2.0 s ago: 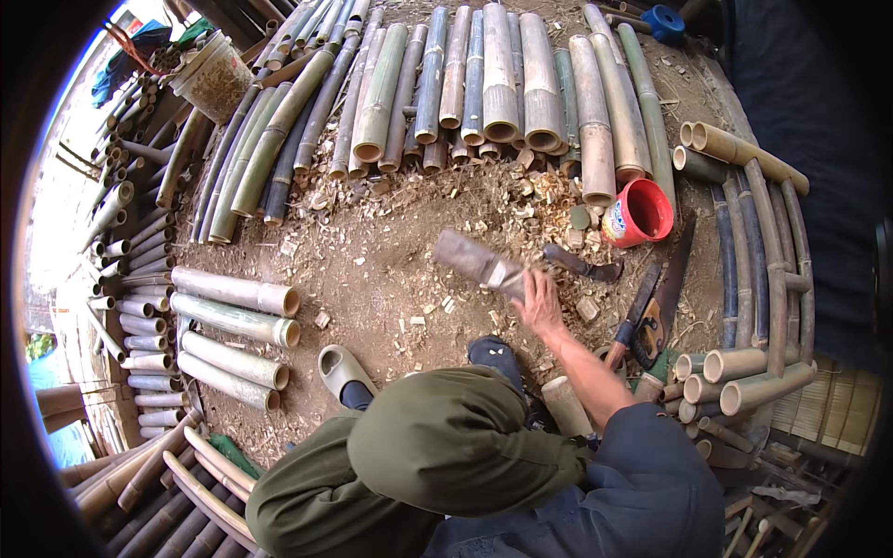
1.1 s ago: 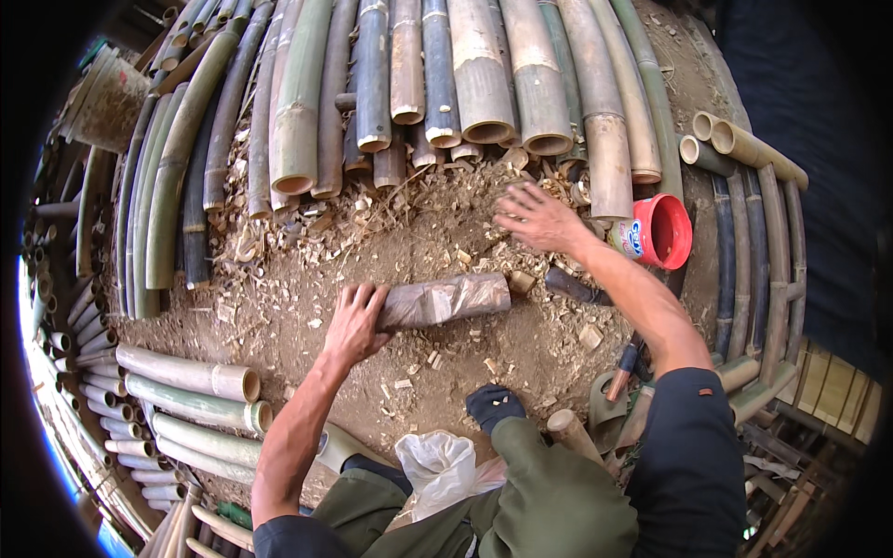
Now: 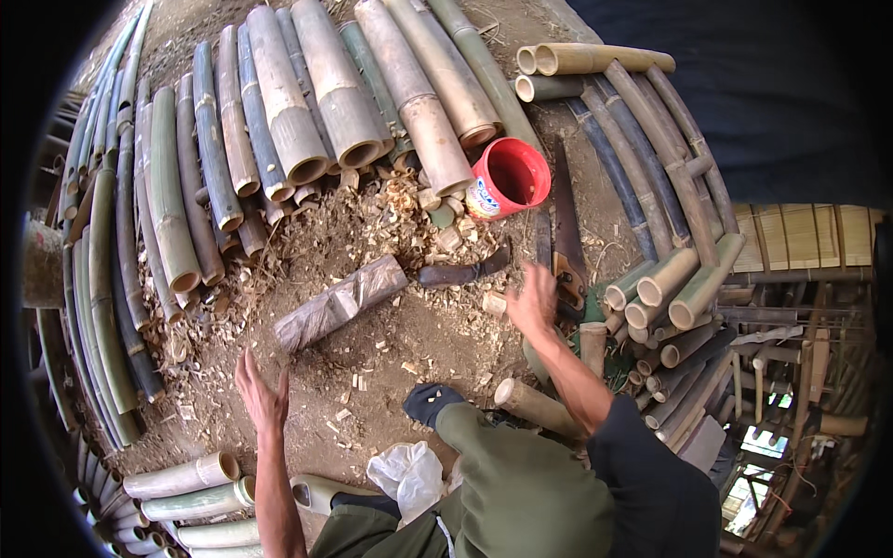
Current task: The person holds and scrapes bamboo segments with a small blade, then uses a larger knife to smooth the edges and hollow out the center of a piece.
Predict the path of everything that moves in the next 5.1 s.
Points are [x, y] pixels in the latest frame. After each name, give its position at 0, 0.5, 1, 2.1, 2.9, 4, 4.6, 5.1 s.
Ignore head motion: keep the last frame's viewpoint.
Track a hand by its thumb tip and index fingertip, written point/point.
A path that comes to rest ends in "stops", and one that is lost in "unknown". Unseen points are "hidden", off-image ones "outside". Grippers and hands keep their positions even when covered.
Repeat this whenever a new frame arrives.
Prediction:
large straight knife: [544, 244] [596, 215] [563, 201] [420, 262] stops
small curved dark knife: [466, 271] [466, 271] [466, 271] [518, 270] [512, 276] stops
dark blue-black bamboo pole: [134, 342] [134, 342] [134, 342] [134, 342] [133, 330] [138, 317] stops
purple-grey bamboo pole: [127, 230] [127, 230] [127, 230] [127, 230] [127, 230] [140, 257] [153, 313] [153, 313]
left hand: [289, 374]/[252, 348] [421, 496]/[409, 490] [435, 523]/[429, 516] [331, 390]/[312, 375] [173, 377]/[152, 395] [180, 352]/[169, 357] [206, 291]/[169, 296] [178, 310]/[166, 283]
right hand: [510, 292]/[524, 266] [607, 266]/[615, 244] [594, 236]/[604, 217] [517, 284]/[502, 274] [482, 340]/[477, 307] [506, 364]/[506, 337] stops

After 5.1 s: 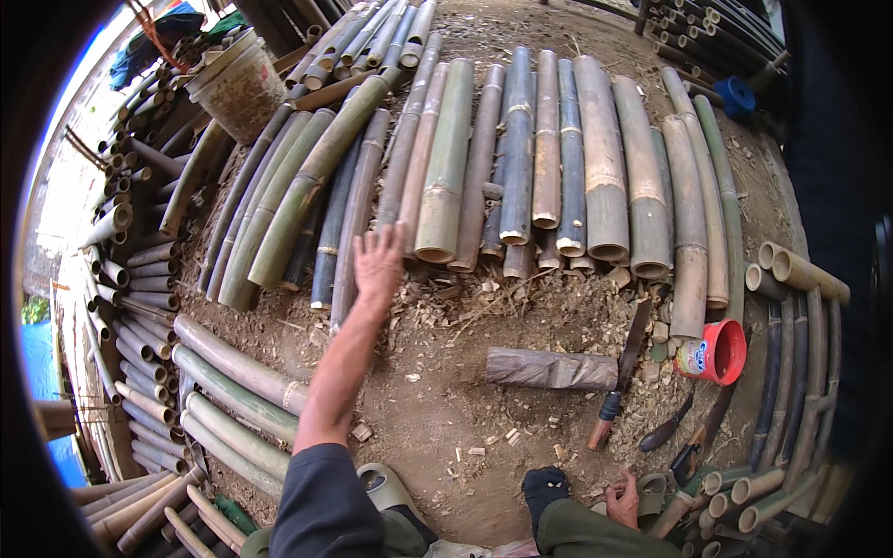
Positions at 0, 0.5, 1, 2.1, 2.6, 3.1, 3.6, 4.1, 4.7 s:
pale scraped bamboo tube: [234, 462] [234, 462] [234, 462] [234, 462] [234, 462] [234, 462] [238, 461] [242, 487] [450, 451]
grey-brown bamboo tube: [480, 165] [480, 165] [489, 181] [469, 213] stops
tan-brown bamboo tube: [547, 138] [547, 138] [547, 138] [547, 138] [541, 174] [482, 216] stops
left hand: [386, 257]/[393, 227] [455, 253]/[458, 227] [490, 227]/[495, 234] [532, 216]/[529, 196] [565, 261]/[555, 263] [439, 323]/[410, 303] [289, 471]/[289, 478] [294, 506]/[288, 473] [297, 448]/[288, 459]
right hand: [611, 492]/[624, 472] [611, 492]/[625, 473] [612, 489]/[624, 471] [593, 527]/[602, 523] [598, 492]/[607, 483] [607, 459]/[614, 445] [617, 447]/[623, 432] [482, 467]/[475, 426] [484, 487]/[483, 442]

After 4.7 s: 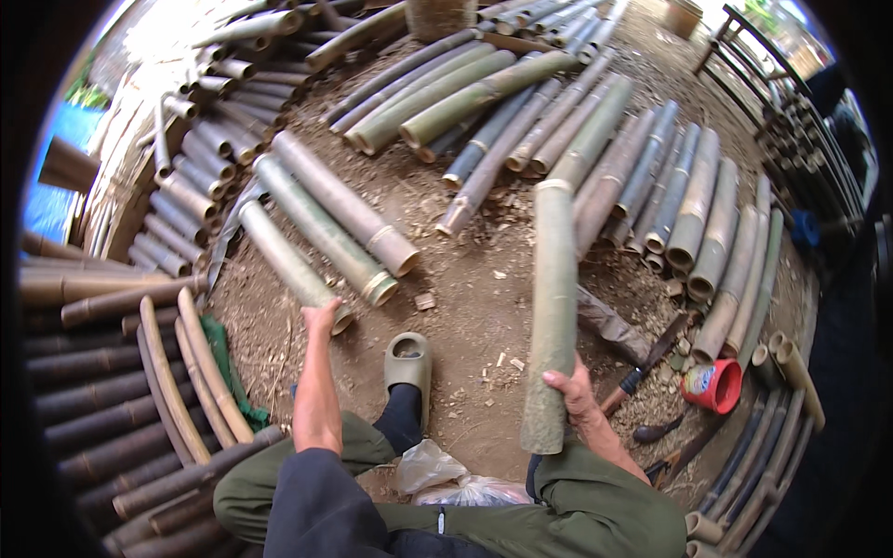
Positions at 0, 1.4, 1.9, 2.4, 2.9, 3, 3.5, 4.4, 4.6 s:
pale scraped bamboo tube: [553, 315] [538, 362] [534, 364] [556, 307] [526, 361] [529, 356] [532, 357] [518, 362] [518, 363]
pale green scraped bamboo tube: [293, 268] [478, 367] [491, 367] [483, 313] [491, 364] [494, 360] [475, 360] stops
left hand: [335, 296]/[311, 306] [472, 430]/[489, 418] [476, 399]/[505, 392] [442, 288]/[503, 288] [508, 428]/[493, 404] [513, 431]/[498, 406] [467, 420]/[490, 410] [468, 408]/[488, 412] [483, 426]/[488, 411]
right hand: [543, 375]/[546, 345] [553, 385]/[517, 384] [546, 373]/[520, 363] [579, 268]/[530, 274] [518, 410]/[520, 382] [520, 411]/[533, 384] [541, 401]/[512, 400] [536, 399]/[512, 397] [537, 403]/[512, 404]

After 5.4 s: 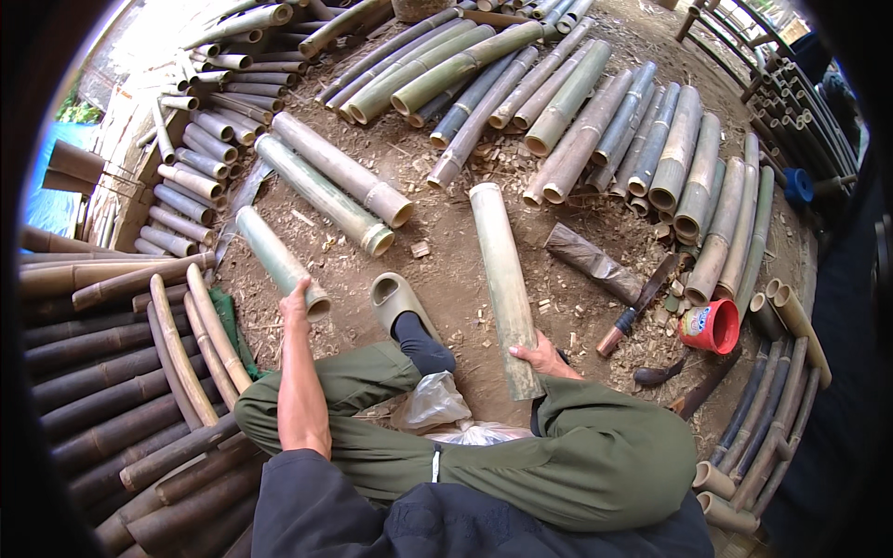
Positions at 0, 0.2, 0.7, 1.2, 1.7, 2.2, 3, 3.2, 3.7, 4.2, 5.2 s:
pale scraped bamboo tube: [507, 289] [506, 287] [515, 287] [505, 296] [547, 191] [540, 282] [572, 263] [577, 261] [552, 267] [549, 327] [612, 278]
pale green scraped bamboo tube: [280, 259] [285, 264] [451, 290] [464, 298] [458, 185] [456, 280] [361, 247] [336, 259] [297, 237] stops
left hand: [307, 278]/[303, 285] [311, 289]/[315, 290] [462, 381]/[460, 357] [479, 366]/[473, 348] [484, 298]/[464, 229] [472, 307]/[467, 247] [335, 204]/[340, 220] [306, 220]/[296, 243] [544, 321]/[527, 283] [545, 367]/[533, 338] [623, 230]/[632, 268]
right hand: [511, 347]/[515, 329] [515, 347]/[515, 331] [524, 342]/[509, 336] [510, 354]/[499, 337] [516, 299]/[525, 227] [512, 305]/[514, 251] [562, 277]/[576, 256] [573, 262]/[584, 249] [558, 266]/[580, 265] [568, 447]/[579, 441] [564, 476]/[576, 472]

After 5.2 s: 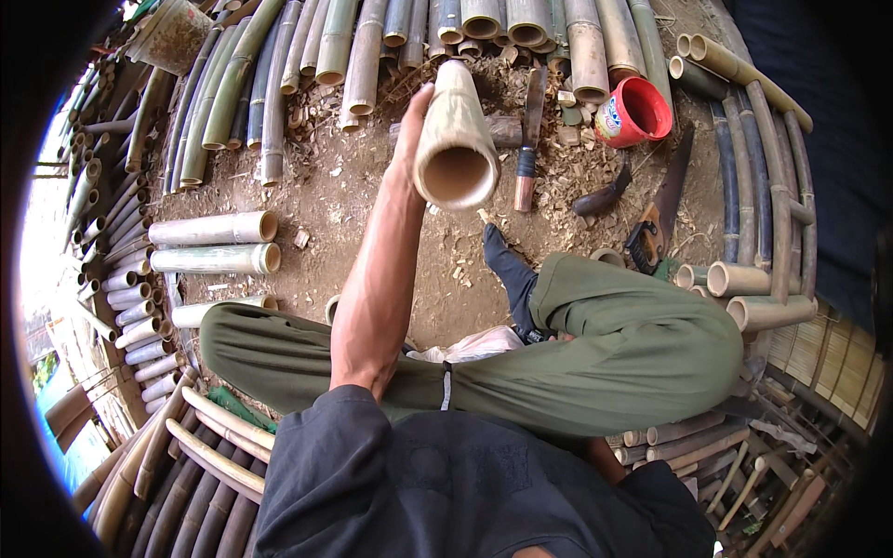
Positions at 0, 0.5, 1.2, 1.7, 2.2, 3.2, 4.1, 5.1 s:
large straight knife: [530, 137] [530, 137] [530, 137] [534, 129] [573, 123] [510, 104] [629, 85] [540, 162]
pale scraped bamboo tube: [455, 139] [473, 224] [429, 157] [419, 95] [431, 69] [435, 54] [443, 61] [438, 64]
left hand: [424, 90]/[474, 114] [492, 257]/[466, 239] [452, 159]/[436, 168] [487, 166]/[479, 162] [470, 156]/[451, 163] [465, 127]/[436, 147] [480, 159]/[465, 163] [483, 170]/[473, 170]
right hand: [578, 346]/[589, 336] [579, 351]/[592, 340] [542, 201]/[557, 180] [532, 186]/[553, 169] [591, 186]/[592, 179] [567, 124]/[593, 133] [676, 114]/[685, 122] [536, 222]/[552, 219]

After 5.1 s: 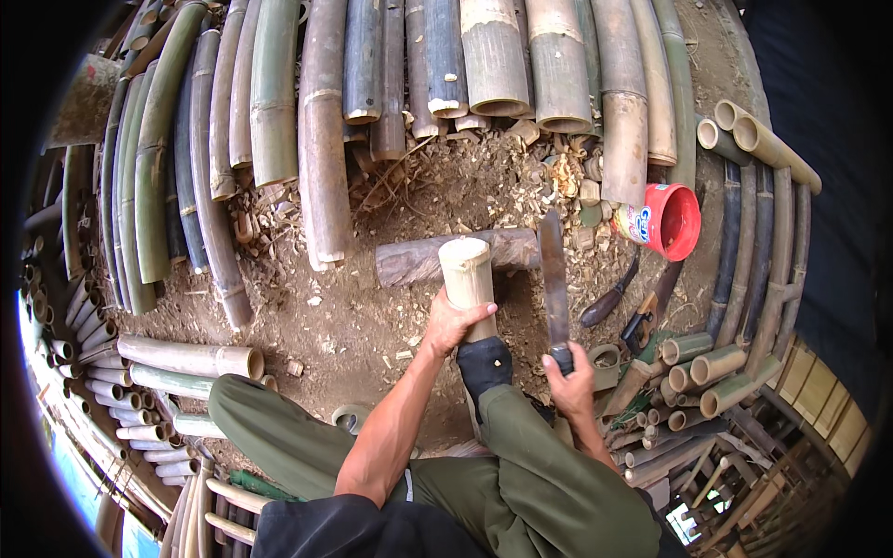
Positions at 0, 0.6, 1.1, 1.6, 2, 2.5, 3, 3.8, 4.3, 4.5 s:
large straight knife: [555, 293] [514, 278] [527, 279] [526, 289] [525, 300] [522, 316] hidden hidden hidden hidden
pale scraped bamboo tube: [469, 286] [465, 303] [452, 345] [452, 345] [452, 345] [452, 345] [452, 345] [452, 345] [452, 345] hidden
tan-brown bamboo tube: [324, 133] [324, 133] [309, 96] [352, 190] [290, 184] [299, 129] [298, 124] [302, 141] [278, 136] [204, 205]
mottled brown bamboo tube: [420, 73] [420, 73] [420, 73] [420, 73] [420, 73] [420, 73] outside [354, 141] [471, 162] [379, 165]
left hand: [493, 307]/[475, 283] [493, 301]/[475, 277] [350, 247]/[307, 246] [397, 350]/[440, 327] [346, 330]/[336, 298] [344, 279]/[327, 270] [322, 261]/[325, 252] [338, 262]/[334, 263] [336, 298]/[349, 266] [318, 384]/[333, 331]
right hand: [547, 358]/[560, 345] [513, 337]/[521, 332] [516, 329]/[528, 316] [473, 307]/[452, 282] [391, 280]/[399, 233] [422, 118]/[415, 99] [415, 101]/[434, 92] [377, 245]/[373, 216] [482, 349]/[483, 266] [429, 345]/[428, 260]

